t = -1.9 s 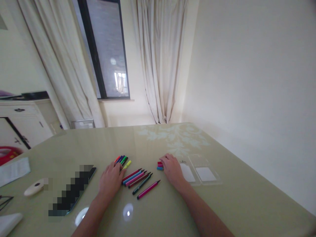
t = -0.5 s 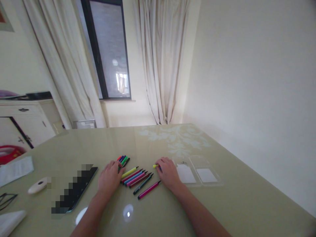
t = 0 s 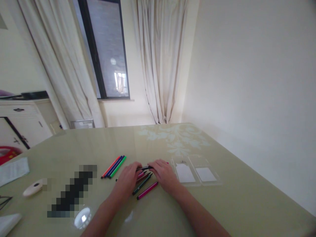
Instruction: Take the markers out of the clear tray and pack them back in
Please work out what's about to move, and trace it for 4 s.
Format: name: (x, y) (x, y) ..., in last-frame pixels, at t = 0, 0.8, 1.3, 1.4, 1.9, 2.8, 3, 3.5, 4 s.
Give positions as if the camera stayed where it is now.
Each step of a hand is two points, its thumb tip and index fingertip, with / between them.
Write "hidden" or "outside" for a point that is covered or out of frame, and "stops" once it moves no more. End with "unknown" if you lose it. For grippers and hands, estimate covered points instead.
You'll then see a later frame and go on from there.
black marker: (142, 169) (128, 169) (128, 173) stops
bright green marker: (118, 167) (118, 167) (123, 165) (123, 166) (143, 171) (124, 168) (127, 171) stops
purple marker: (115, 167) (115, 167) (115, 167) (115, 167) (115, 167) (115, 167) (115, 167) (121, 164) (144, 169)
black marker cap: (148, 167) (164, 167) (160, 167) (160, 166) (159, 167) (156, 168) stops
bright green marker cap: (124, 159) (124, 159) (128, 160) (129, 160) (149, 169) (159, 160) (154, 164) stops
purple marker cap: (122, 157) (122, 157) (122, 157) (122, 157) (122, 157) (122, 157) (122, 157) (128, 159) (149, 170)
left hand: (139, 169)/(141, 169) (128, 168)/(129, 170) (119, 167)/(118, 169) (120, 167)/(119, 168) (142, 172)/(143, 172) (126, 167)/(126, 169) (123, 166)/(124, 168) (118, 166)/(117, 167) (142, 172)/(143, 173)
right hand: (150, 169)/(146, 163) (163, 169)/(161, 167) (161, 169)/(159, 168) (159, 168)/(157, 166) (152, 169)/(149, 168) (162, 160)/(158, 160) (158, 164)/(155, 165) (156, 163)/(153, 159) (148, 172)/(145, 169)

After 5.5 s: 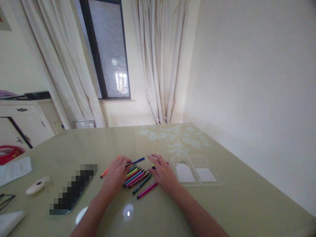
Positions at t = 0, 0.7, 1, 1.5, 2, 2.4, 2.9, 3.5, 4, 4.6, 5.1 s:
dark blue marker: (135, 163) (124, 165) (120, 171) stops
orange marker: (105, 172) (105, 172) (113, 164) (138, 164) (130, 164) (121, 166) (119, 165) stops
magenta marker: (147, 190) (147, 190) (147, 190) (147, 190) (147, 190) (147, 190) (147, 190) (144, 179) (142, 177) stops
dark green marker: (142, 184) (142, 184) (142, 184) (142, 184) (142, 184) (142, 184) (142, 184) (142, 176) (138, 174) stops
dark blue marker cap: (142, 159) (167, 167) (165, 170) stops
orange marker cap: (118, 158) (118, 158) (117, 159) (146, 161) (162, 159) (155, 169) stops
left hand: (130, 165)/(130, 166) (118, 166)/(118, 167) (110, 165)/(108, 165) (131, 165)/(133, 165) (125, 164)/(129, 167) (117, 165)/(118, 168) (137, 171)/(132, 162) (142, 180)/(139, 167) (137, 175)/(136, 162) stops
right hand: (150, 169)/(147, 159) (166, 170)/(165, 169) (166, 171)/(166, 171) (153, 168)/(152, 158) (162, 159)/(158, 160) (155, 169)/(153, 168) (153, 170)/(154, 169) (171, 160)/(172, 160) (171, 162)/(172, 160) (174, 163)/(173, 160) (168, 162)/(169, 158)

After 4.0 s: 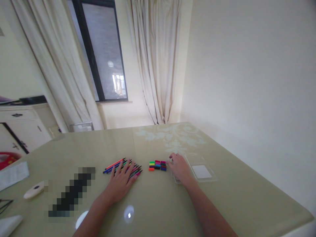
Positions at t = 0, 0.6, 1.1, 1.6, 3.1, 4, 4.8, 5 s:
magenta marker cap: (163, 162) (163, 162) (163, 162) (163, 162) (163, 162) (162, 157) (150, 166) (149, 166)
left hand: (135, 176)/(134, 163) (137, 176)/(134, 163) (136, 175)/(134, 162) (136, 174)/(134, 162) (139, 176)/(135, 177) (131, 170)/(130, 172) (140, 172)/(140, 173) (140, 171)/(140, 173)
right hand: (169, 161)/(170, 159) (171, 162)/(170, 159) (166, 161)/(167, 157) (152, 167)/(153, 163) (166, 161)/(165, 163) (164, 158)/(161, 158) (152, 166)/(150, 166) (151, 167)/(149, 166)

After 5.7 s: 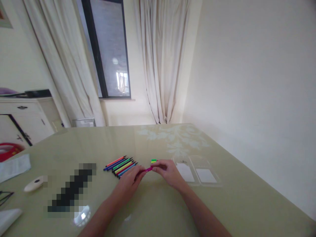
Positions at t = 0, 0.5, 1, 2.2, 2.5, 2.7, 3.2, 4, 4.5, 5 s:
black marker: (122, 167) (122, 167) (122, 167) (122, 167) (122, 167) (122, 167) (122, 167) (124, 166) (124, 165) (133, 161)
magenta marker: (146, 170) (157, 197) (155, 203) stops
pink marker: (132, 172) (132, 172) (133, 170) (141, 166) (143, 168) (145, 170) (155, 191) (154, 201) stops
magenta marker cap: (151, 169) (166, 196) (168, 199) stops
pink marker cap: (159, 162) (159, 162) (160, 161) (153, 163) (151, 166) (153, 168) (164, 189) (166, 195) stops
left hand: (145, 173)/(147, 173) (160, 199)/(163, 199) (130, 168)/(131, 171) (140, 167)/(143, 167) (143, 169)/(145, 170) (144, 170)/(146, 172) (156, 191)/(156, 193) (122, 164)/(123, 165) (118, 164)/(119, 164) (128, 164)/(129, 164)
right hand: (153, 165)/(151, 165) (162, 161)/(159, 162) (161, 162)/(160, 163) (154, 160)/(153, 162) (151, 165)/(151, 165) (151, 167)/(151, 167) (163, 162)/(163, 164) (161, 170)/(160, 171) (159, 167)/(157, 166) (158, 163)/(157, 162)

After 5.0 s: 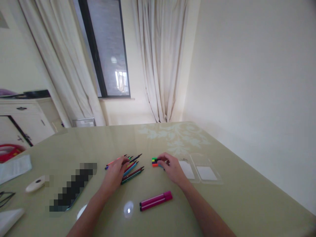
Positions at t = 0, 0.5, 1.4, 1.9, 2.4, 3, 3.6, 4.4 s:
black marker: (133, 160) (145, 167) (154, 187) (152, 192) stops
orange marker: (115, 161) (115, 161) (115, 161) (118, 159) (140, 159) (143, 162) (149, 168) (154, 187)
black marker cap: (157, 159) (154, 163) (163, 185) stops
orange marker cap: (155, 165) (155, 165) (155, 165) (153, 166) (156, 159) (155, 161) (157, 164) (165, 183)
left hand: (128, 163)/(130, 163) (140, 168)/(143, 168) (154, 188)/(153, 189) (111, 162)/(111, 162) (132, 161)/(133, 160) (137, 164)/(138, 162) (146, 172)/(146, 172) (119, 165)/(121, 166)
right hand: (159, 162)/(157, 160) (157, 163)/(155, 162) (156, 165)/(154, 165) (154, 166)/(153, 167) (158, 159)/(156, 159) (157, 160)/(155, 160) (159, 160)/(157, 162) (158, 156)/(156, 158)

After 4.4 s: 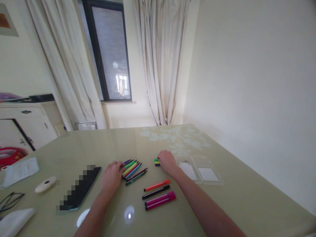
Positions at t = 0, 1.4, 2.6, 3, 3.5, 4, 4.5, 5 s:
bright green marker: (128, 166) (151, 172) (156, 186) stops
purple marker: (129, 162) (129, 162) (127, 165) (147, 165) (150, 168) (153, 171) (152, 184) (152, 184)
dark blue marker: (126, 161) (126, 161) (126, 161) (126, 161) (126, 161) (126, 161) (127, 160) (149, 164)
bright green marker cap: (157, 160) (159, 169) (166, 182) stops
purple marker cap: hidden hidden (163, 165) (160, 162) (159, 165) (162, 166) (162, 179) (162, 179)
dark blue marker cap: hidden hidden hidden hidden hidden hidden (168, 170) (161, 164)
left hand: (123, 167)/(124, 168) (147, 173)/(148, 172) (120, 168)/(119, 168) (139, 167)/(139, 168) (145, 170)/(147, 169) (149, 174)/(151, 174) (130, 165)/(131, 165) (140, 167)/(142, 167)
right hand: (160, 158)/(158, 160) (160, 166)/(158, 166) (159, 166)/(157, 165) (161, 163)/(159, 162) (160, 164)/(158, 164) (164, 166)/(162, 162) (170, 171)/(168, 171) (163, 166)/(162, 164)

